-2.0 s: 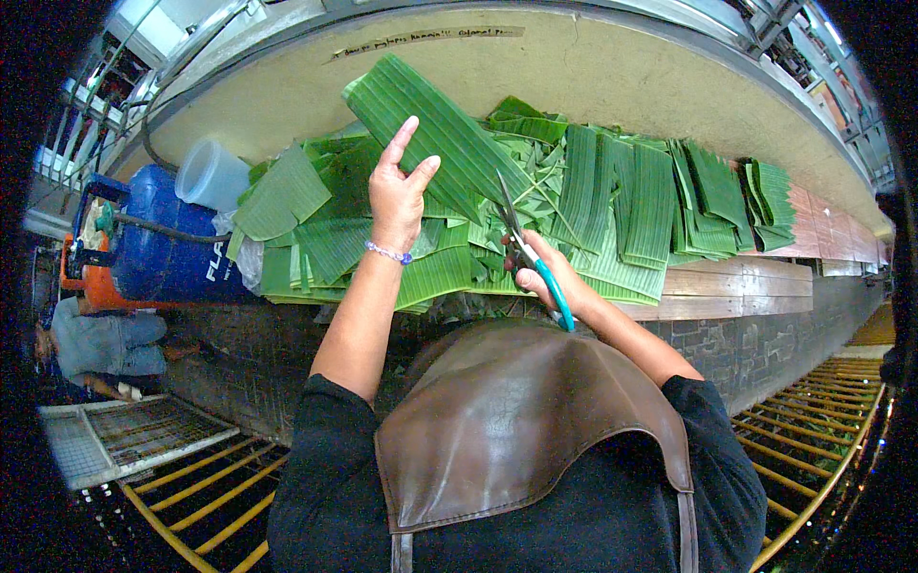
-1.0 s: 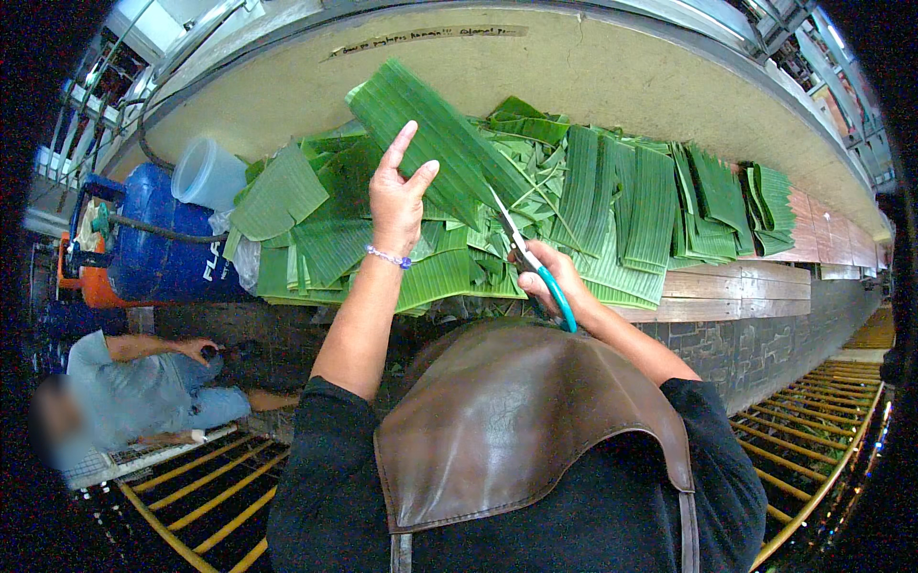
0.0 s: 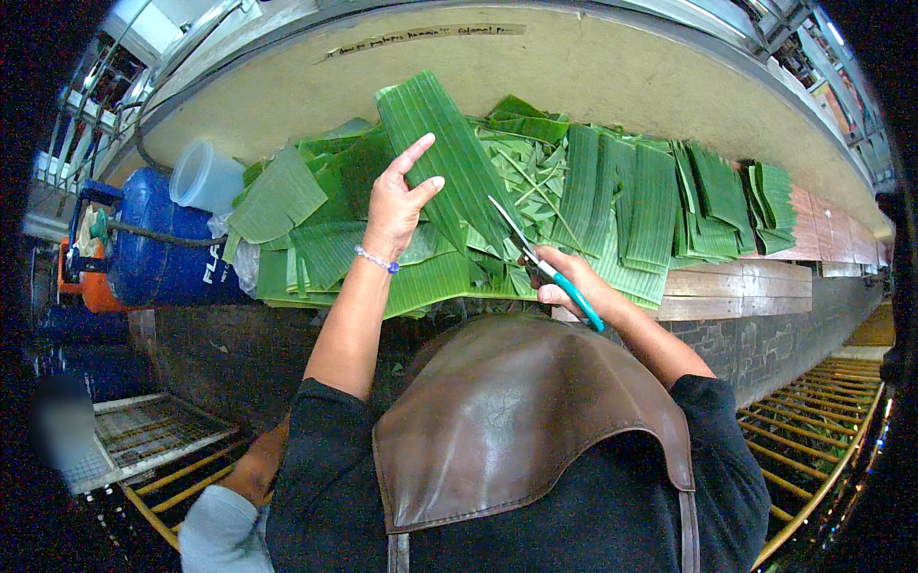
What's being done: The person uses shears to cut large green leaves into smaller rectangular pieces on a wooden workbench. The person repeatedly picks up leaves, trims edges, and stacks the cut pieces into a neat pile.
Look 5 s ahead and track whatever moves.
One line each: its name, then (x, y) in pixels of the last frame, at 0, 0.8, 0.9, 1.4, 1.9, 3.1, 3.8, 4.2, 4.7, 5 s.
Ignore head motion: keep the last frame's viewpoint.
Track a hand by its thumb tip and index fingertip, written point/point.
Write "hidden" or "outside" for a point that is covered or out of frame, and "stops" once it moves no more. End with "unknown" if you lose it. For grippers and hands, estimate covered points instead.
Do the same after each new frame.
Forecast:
teal-handled shears: (538, 261) (521, 257) (518, 250) (516, 244) (519, 246) (511, 217) (515, 213) stops
zigzag-edged banana leaf stack: (440, 160) (419, 144) (418, 144) (416, 151) (423, 158) (449, 191) (622, 240) (718, 185) stops
left hand: (446, 183)/(430, 139) (423, 169)/(402, 126) (426, 169)/(403, 128) (428, 176)/(402, 135) (435, 182)/(410, 140) (426, 218)/(449, 188) (547, 241)/(560, 243) (554, 263)/(561, 260) (566, 277)/(568, 273) (567, 277)/(570, 273)
right hand: (537, 300)/(530, 263) (511, 291)/(514, 244) (509, 280)/(511, 236) (506, 271)/(504, 233) (504, 272)/(508, 242) (500, 230)/(520, 207) (676, 234)/(666, 221) (731, 210)/(724, 213) (651, 261)/(634, 268) (647, 244)/(639, 251)

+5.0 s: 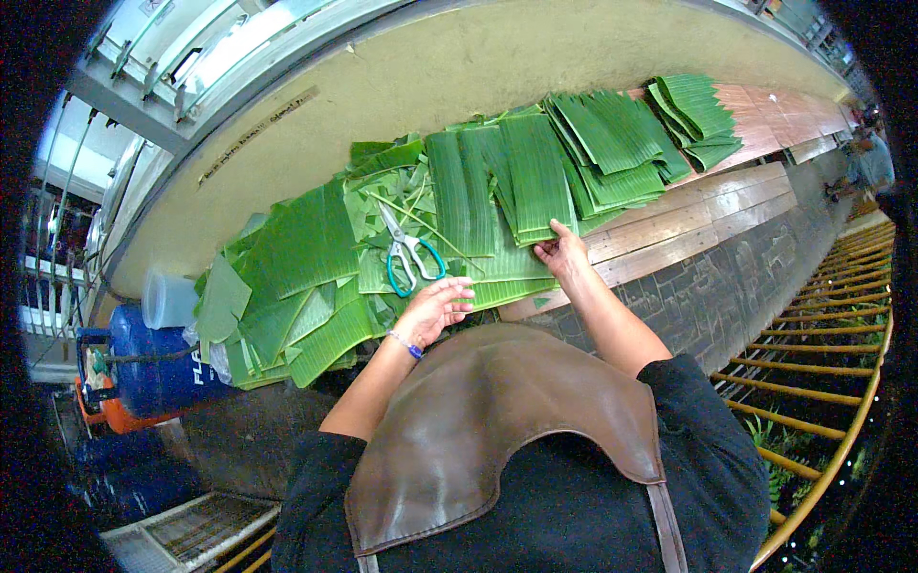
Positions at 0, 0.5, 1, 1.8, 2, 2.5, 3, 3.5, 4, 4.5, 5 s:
rectangular banana leaf stack: (535, 179) (398, 210) (394, 208) (489, 213) (494, 209) (529, 218) (517, 209) (509, 242) (468, 212) (426, 223) (358, 233)
left hand: (460, 289)/(467, 283) (423, 228)/(444, 223) (434, 252)/(436, 224) (484, 248)/(485, 228) (480, 235)/(478, 214) (500, 229)/(511, 208) (507, 222)/(505, 197) (497, 241)/(504, 223) (465, 218)/(464, 201) (413, 195)/(435, 185) (364, 221)/(388, 197)
right hand: (554, 219)/(552, 227) (476, 271)/(471, 261) (450, 238)/(476, 200) (501, 244)/(517, 211) (511, 234)/(519, 208) (536, 237)/(545, 208) (540, 228)/(565, 193) (536, 222)/(558, 188) (509, 271)/(508, 251) (502, 282)/(498, 264) (462, 308)/(460, 277)

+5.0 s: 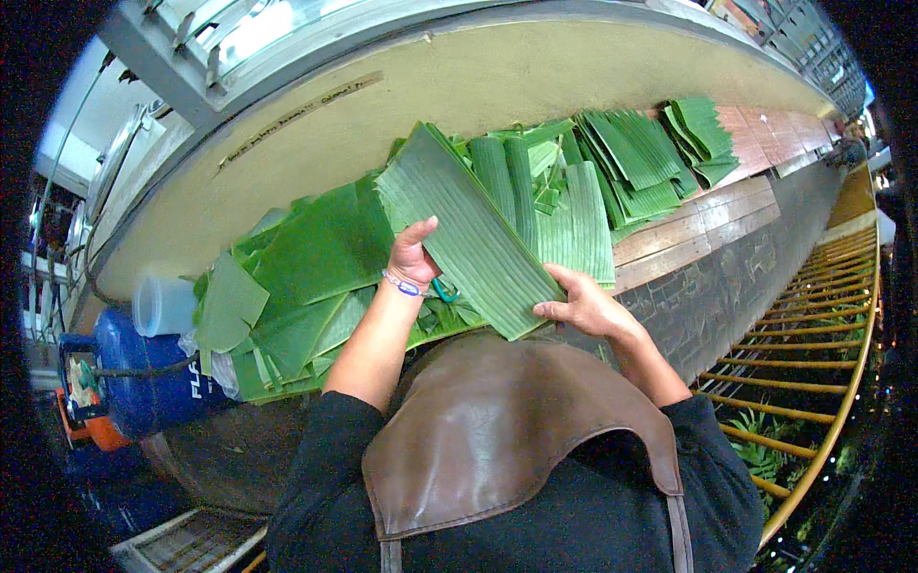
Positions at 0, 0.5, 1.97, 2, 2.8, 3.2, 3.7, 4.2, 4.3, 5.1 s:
teal-handled shears: (442, 285) (442, 285) (477, 240) (480, 241) (470, 264) (469, 266) (464, 274) (456, 276) stops
rectangular banana leaf stack: (468, 232) (443, 228) (324, 237) (323, 236) (342, 223) (340, 232) (337, 229) (329, 231) (329, 232) (298, 237)
left hand: (431, 221)/(450, 198) (436, 240)/(443, 218) (323, 250)/(327, 238) (322, 249)/(326, 238) (341, 236)/(345, 222) (343, 242)/(346, 225) (341, 240)/(344, 226) (333, 240)/(336, 229) (334, 241)/(335, 230) (300, 243)/(298, 230)
right hand: (537, 311)/(529, 281) (523, 273)/(510, 255) (477, 261)/(462, 249) (478, 265)/(464, 252) (453, 287)/(457, 243) (450, 277)/(456, 263) (443, 282)/(454, 282) (443, 295)/(450, 287) (442, 298)/(450, 292) (452, 312)/(451, 290)

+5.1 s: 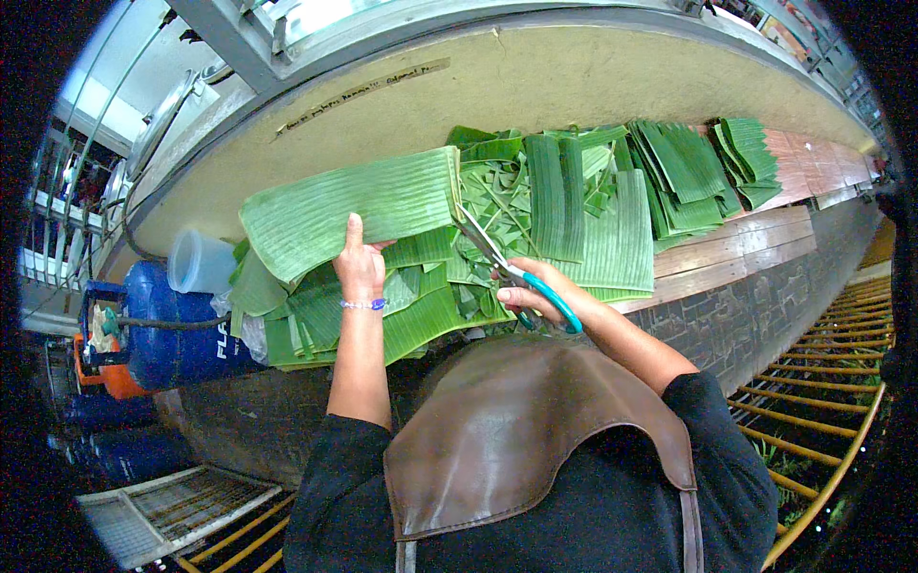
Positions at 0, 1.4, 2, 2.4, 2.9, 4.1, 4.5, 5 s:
teal-handled shears: (506, 269) (513, 260) (497, 259) (510, 240) (524, 224) (562, 216) stops
rectangular banana leaf stack: (351, 209) (411, 224) (383, 213) (412, 224) (414, 224) (508, 202) (514, 205) (507, 218)
left hand: (353, 215)/(352, 203) (415, 236)/(416, 227) (388, 226)/(387, 220) (418, 235)/(418, 228) (420, 234)/(421, 228) (492, 235)/(484, 220) (509, 233)/(497, 208) (499, 235)/(491, 214)
right hand: (498, 297)/(497, 277) (494, 260)/(503, 266) (486, 279)/(491, 272) (493, 257)/(497, 253) (513, 233)/(534, 223) (512, 237)/(511, 222) (504, 217)/(510, 219) (496, 228)/(503, 240)

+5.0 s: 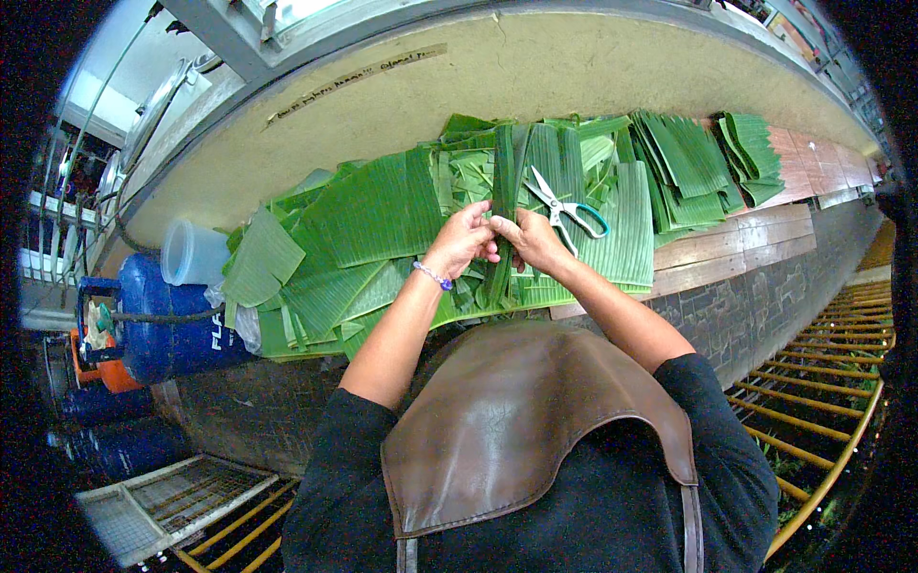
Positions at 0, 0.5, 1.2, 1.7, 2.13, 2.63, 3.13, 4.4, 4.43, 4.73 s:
teal-handled shears: (561, 208) (561, 208) (561, 208) (561, 208) (559, 209) (569, 219) (518, 257) (509, 259) (509, 259) (524, 240)
rectangular banana leaf stack: (505, 209) (495, 224) (498, 224) (446, 212) (413, 221) (394, 227) (399, 222) (414, 232) (414, 232) (406, 231)
left hand: (496, 226)/(488, 204) (475, 209)/(479, 211) (491, 211)/(488, 213) (472, 206)/(482, 213) (412, 210)/(419, 203) (394, 215)/(402, 208) (393, 210)/(403, 201) (409, 227)/(417, 223) stops
right hand: (493, 220)/(500, 231) (490, 231)/(497, 259) (490, 232)/(497, 244) (484, 241)/(484, 230) (570, 236)/(577, 209) (558, 236)/(558, 223) (499, 270)/(503, 243) (489, 259)/(515, 260) (490, 261)/(515, 261) (500, 254)/(522, 235)

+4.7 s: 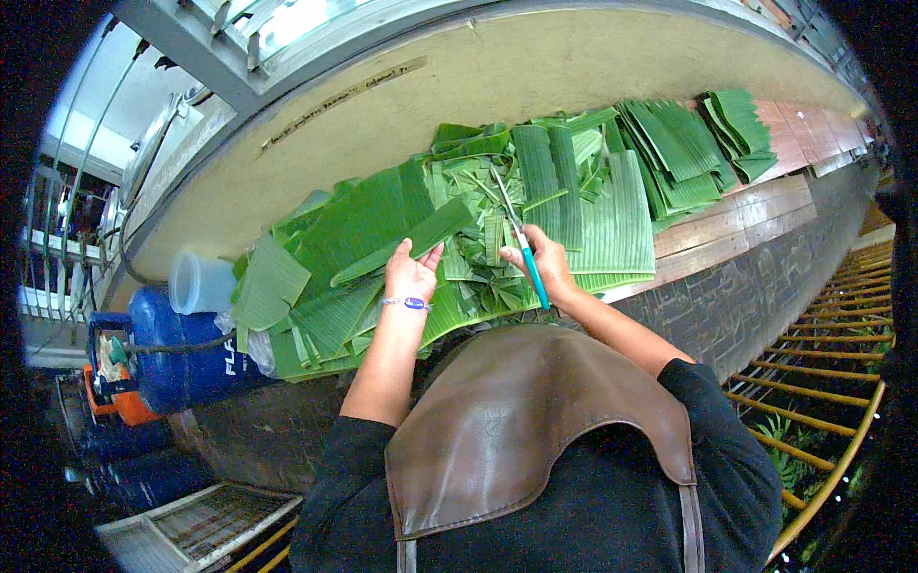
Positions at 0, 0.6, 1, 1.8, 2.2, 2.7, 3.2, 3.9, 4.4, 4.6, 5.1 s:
teal-handled shears: (522, 239) (479, 241) (500, 246) (547, 244) (547, 246) (539, 258) (533, 255) (522, 212) (520, 211) (548, 240) (532, 254)
rectangular banana leaf stack: (407, 242) (414, 219) (458, 225) (456, 261) (458, 272) (452, 278) (448, 284) (477, 211) (450, 196) (422, 179) (441, 157)
left hand: (405, 239)/(412, 236) (451, 222)/(453, 218) (454, 222)/(455, 213) (461, 265)/(463, 218) (462, 279)/(471, 231) (456, 284)/(465, 237) (460, 282)/(469, 237) (451, 224)/(456, 196) (462, 213)/(454, 179) (432, 191)/(420, 159) (452, 177)/(442, 143)
right hand: (501, 256)/(520, 235) (497, 253)/(487, 229) (482, 277)/(484, 243) (538, 279)/(533, 242) (537, 276)/(534, 247) (527, 287)/(532, 257) (517, 275)/(526, 261) (503, 241)/(486, 215) (508, 239)/(504, 216) (544, 269)/(529, 241) (535, 297)/(522, 254)

